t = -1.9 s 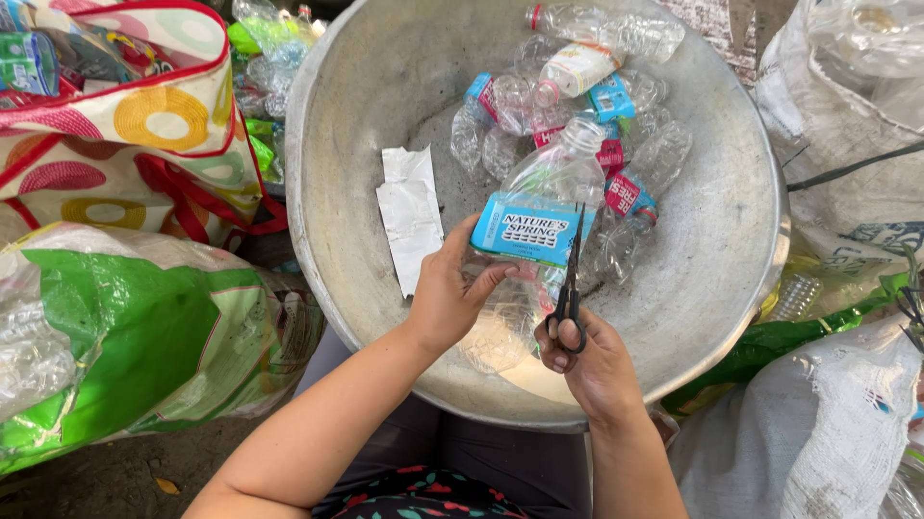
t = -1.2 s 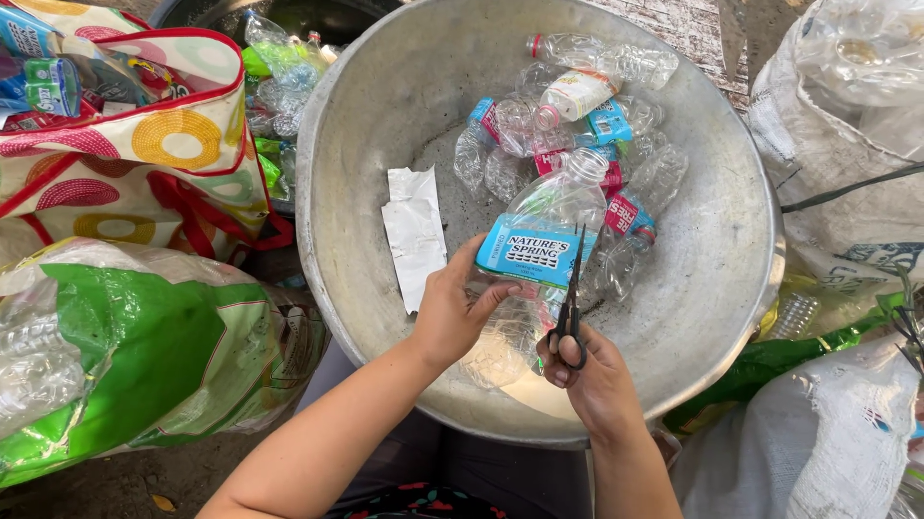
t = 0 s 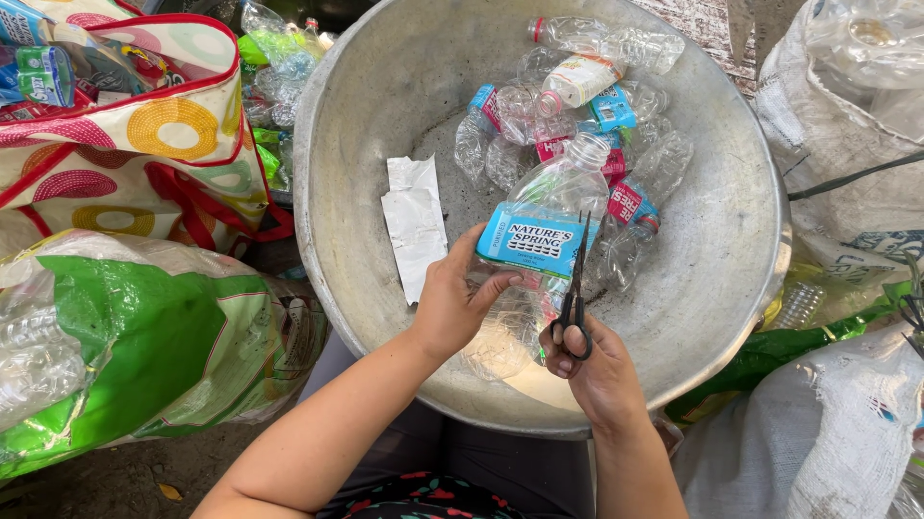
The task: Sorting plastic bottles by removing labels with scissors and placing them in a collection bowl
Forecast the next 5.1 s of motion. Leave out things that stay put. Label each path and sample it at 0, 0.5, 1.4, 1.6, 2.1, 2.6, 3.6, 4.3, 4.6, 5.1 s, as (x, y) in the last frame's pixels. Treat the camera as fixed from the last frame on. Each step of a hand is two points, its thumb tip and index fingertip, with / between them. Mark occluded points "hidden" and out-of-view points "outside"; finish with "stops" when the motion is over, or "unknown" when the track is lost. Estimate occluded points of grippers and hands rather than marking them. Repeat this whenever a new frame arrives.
large clear plastic bottle: (537, 257) (537, 262) (536, 260) (536, 261) (537, 259) (516, 255) (505, 249) (509, 258) (519, 263) (531, 268)
blue Nature's Spring label: (537, 241) (536, 245) (535, 244) (535, 245) (535, 244) (506, 232) (492, 221) (500, 230) (510, 238) (521, 247)
black scissors: (573, 296) (573, 297) (573, 297) (575, 296) (578, 294) (591, 302) (573, 313) (564, 325) (569, 337) (569, 337)
left hand: (517, 281)/(496, 229) (517, 285)/(498, 231) (514, 285)/(496, 231) (515, 286)/(496, 232) (514, 287)/(497, 230) (499, 266)/(482, 220) (481, 259)/(470, 218) (492, 263)/(476, 221) (499, 263)/(479, 226) (505, 270)/(484, 228)
right hand: (573, 328)/(562, 338) (572, 329)/(562, 341) (573, 330)/(561, 339) (573, 329)/(562, 339) (573, 328)/(564, 339) (570, 327)/(566, 318) (584, 334)/(585, 332) (571, 332)/(576, 332) (560, 276)/(602, 247) (561, 276)/(583, 251)

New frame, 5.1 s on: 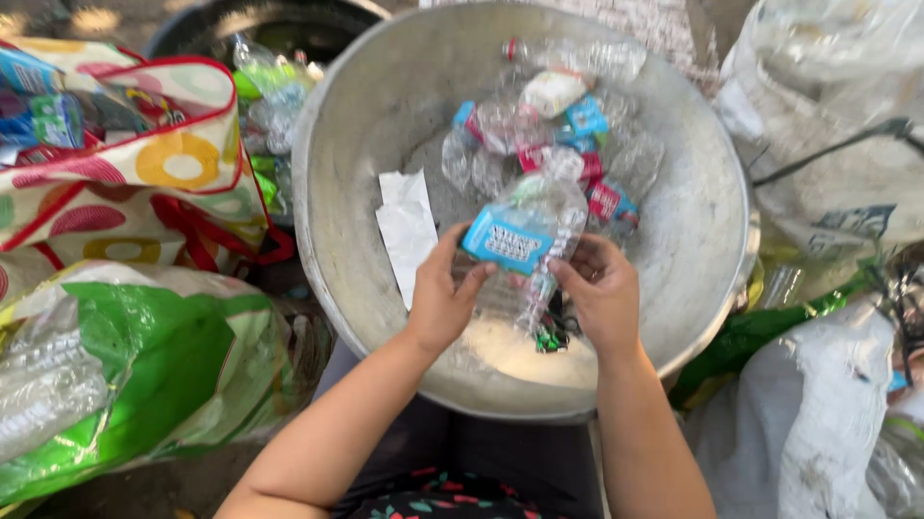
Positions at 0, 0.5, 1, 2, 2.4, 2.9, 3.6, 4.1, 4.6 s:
large clear plastic bottle: (520, 261) (518, 257) (519, 268) (520, 279) (520, 282) (523, 286) (552, 248) (506, 204) (513, 200)
blue Nature's Spring label: (508, 241) (500, 226) (480, 221) (472, 226) (473, 232) (476, 257) (433, 213) stops
left hand: (494, 264)/(472, 226) (477, 243)/(468, 229) (462, 238)/(468, 240) (461, 245)/(468, 251) (466, 249)/(471, 256) (452, 263)/(461, 270) (500, 273)/(493, 243) (456, 253)/(466, 238) (487, 279)/(481, 243)
right hand: (548, 267)/(568, 242) (549, 267)/(569, 243) (557, 264)/(569, 241) (555, 273)/(561, 249) (550, 278)/(559, 250) (547, 277)/(554, 256) (585, 255)/(603, 239) (529, 297)/(549, 246) (523, 306)/(537, 251)

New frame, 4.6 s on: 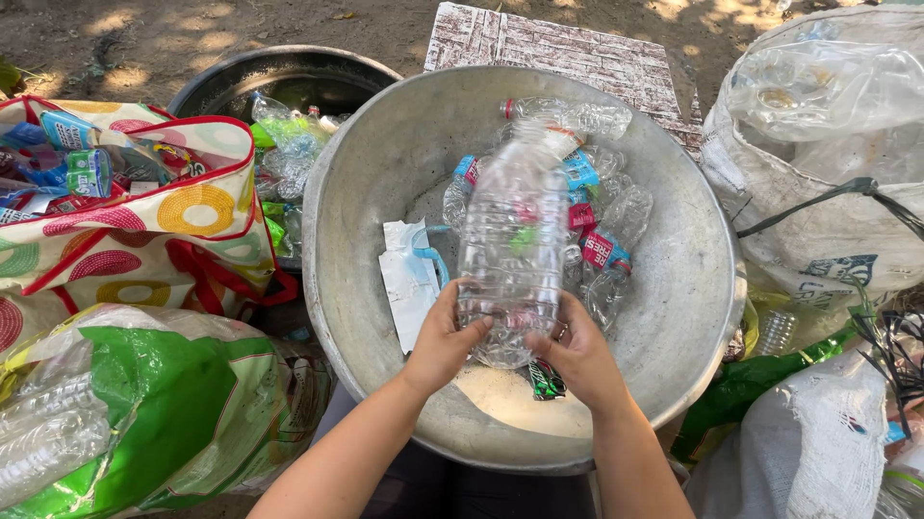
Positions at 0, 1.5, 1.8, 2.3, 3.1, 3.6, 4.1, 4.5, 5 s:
large clear plastic bottle: (514, 245) (528, 251) (532, 250) (534, 267) (535, 302) (526, 327) (512, 365) (514, 376) (506, 370)
left hand: (489, 320)/(484, 285) (497, 339)/(488, 309) (503, 341)/(499, 320) (507, 345)/(502, 332) (524, 337)/(514, 314) (505, 325)/(502, 315) (504, 335)/(499, 319) (514, 339)/(506, 323) (508, 324)/(497, 313)
right hand: (524, 347)/(537, 293) (497, 343)/(514, 320) (506, 339)/(512, 321) (525, 320)/(529, 309) (530, 329)/(540, 313) (528, 324)/(535, 310) (526, 327)/(538, 308) (527, 334)/(539, 318) (516, 327)/(525, 315)

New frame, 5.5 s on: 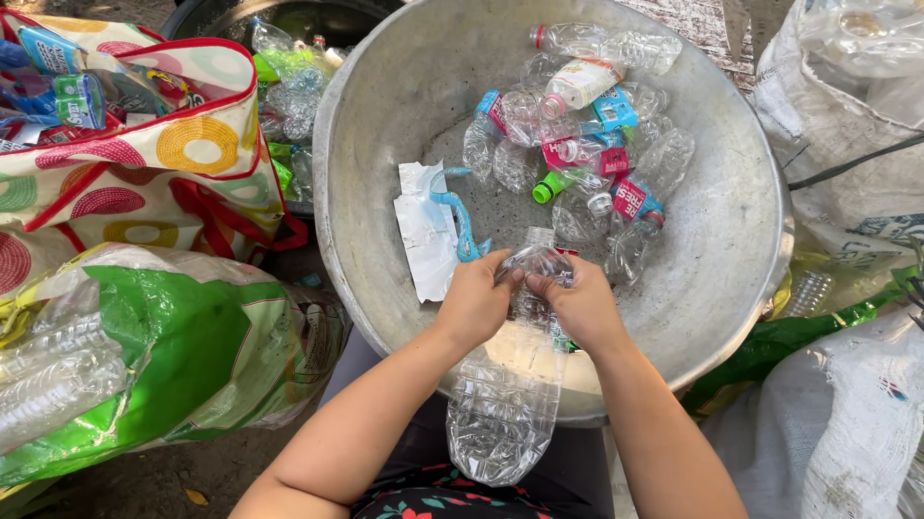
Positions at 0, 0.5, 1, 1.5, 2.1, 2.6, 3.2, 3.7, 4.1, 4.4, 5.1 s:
large clear plastic bottle: (515, 356) (532, 327) (540, 292) (555, 275) (535, 252) (517, 242) (382, 200) (196, 8) hidden hidden hidden
left hand: (520, 273)/(521, 260) (531, 279)/(519, 272) (507, 263)/(505, 272) (517, 267)/(505, 294) (499, 258)/(498, 277) (477, 302)/(480, 301) (363, 316)/(335, 237) (208, 69)/(200, 69) (459, 187)/(451, 170) (546, 253)/(530, 238) (512, 255)/(508, 240)
right hand: (526, 278)/(533, 270) (559, 256)/(566, 256) (548, 272)/(551, 273) (573, 259)/(574, 263) (545, 281)/(547, 283) (548, 280)/(546, 283) (468, 274)/(462, 253) (408, 35)/(399, 36) (653, 161)/(643, 145) (630, 213)/(629, 205) (600, 275)/(601, 271)

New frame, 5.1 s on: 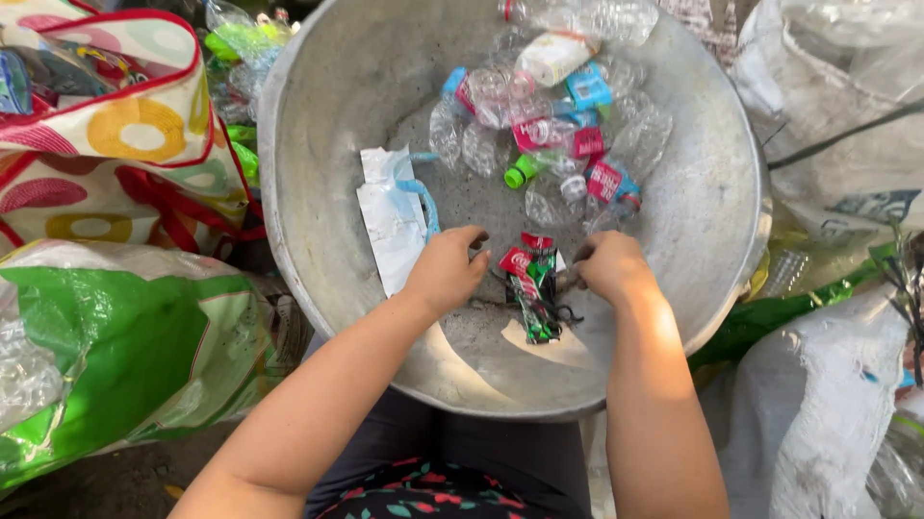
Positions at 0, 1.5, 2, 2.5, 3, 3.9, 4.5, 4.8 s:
black scissors: (549, 300) (564, 270) (537, 282) (514, 301) stops
small bottle with pink and blue Refresh label: (449, 118) (435, 105) (474, 213) (477, 208) (496, 218) (492, 230) stops
left hand: (485, 251)/(482, 234) (439, 147)/(419, 137) (478, 282)/(481, 239) (476, 256)/(484, 239) (492, 266)/(503, 251) (477, 225)/(482, 218) (479, 228)/(481, 237) (477, 228)/(476, 242)
right hand: (577, 268)/(578, 264) (586, 292)/(591, 285) (542, 325)/(531, 318) (520, 338)/(503, 336) (524, 336)/(510, 341) (515, 331)/(510, 342) stops

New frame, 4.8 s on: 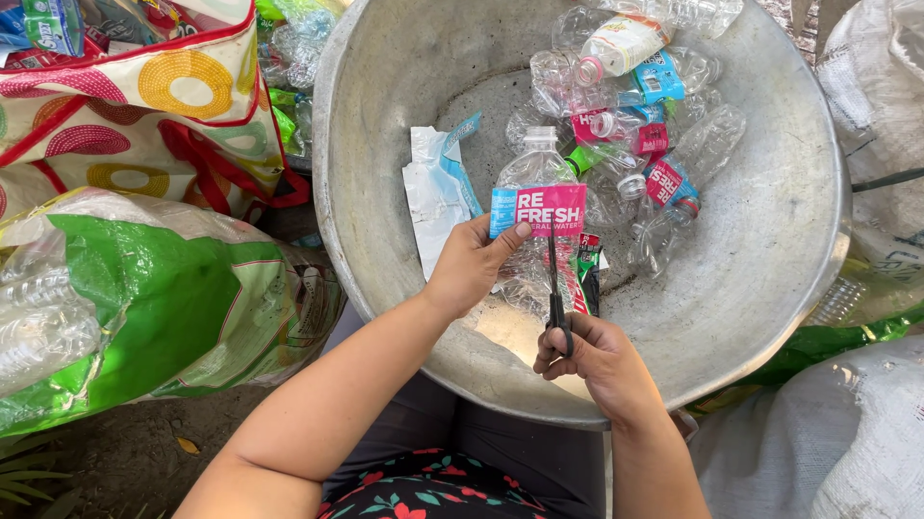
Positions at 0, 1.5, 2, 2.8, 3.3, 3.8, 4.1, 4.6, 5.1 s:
small bottle with pink and blue Refresh label: (537, 222) (539, 228) (543, 231) (544, 230) (546, 233) (539, 237) (551, 242) stops
left hand: (527, 223)/(523, 237) (537, 226)/(531, 246) (538, 230)/(532, 247) (543, 236)/(537, 250) (544, 235)/(540, 249) (528, 248)/(535, 249) (537, 250)/(545, 253) (540, 254)/(545, 258) (546, 248)/(544, 258)

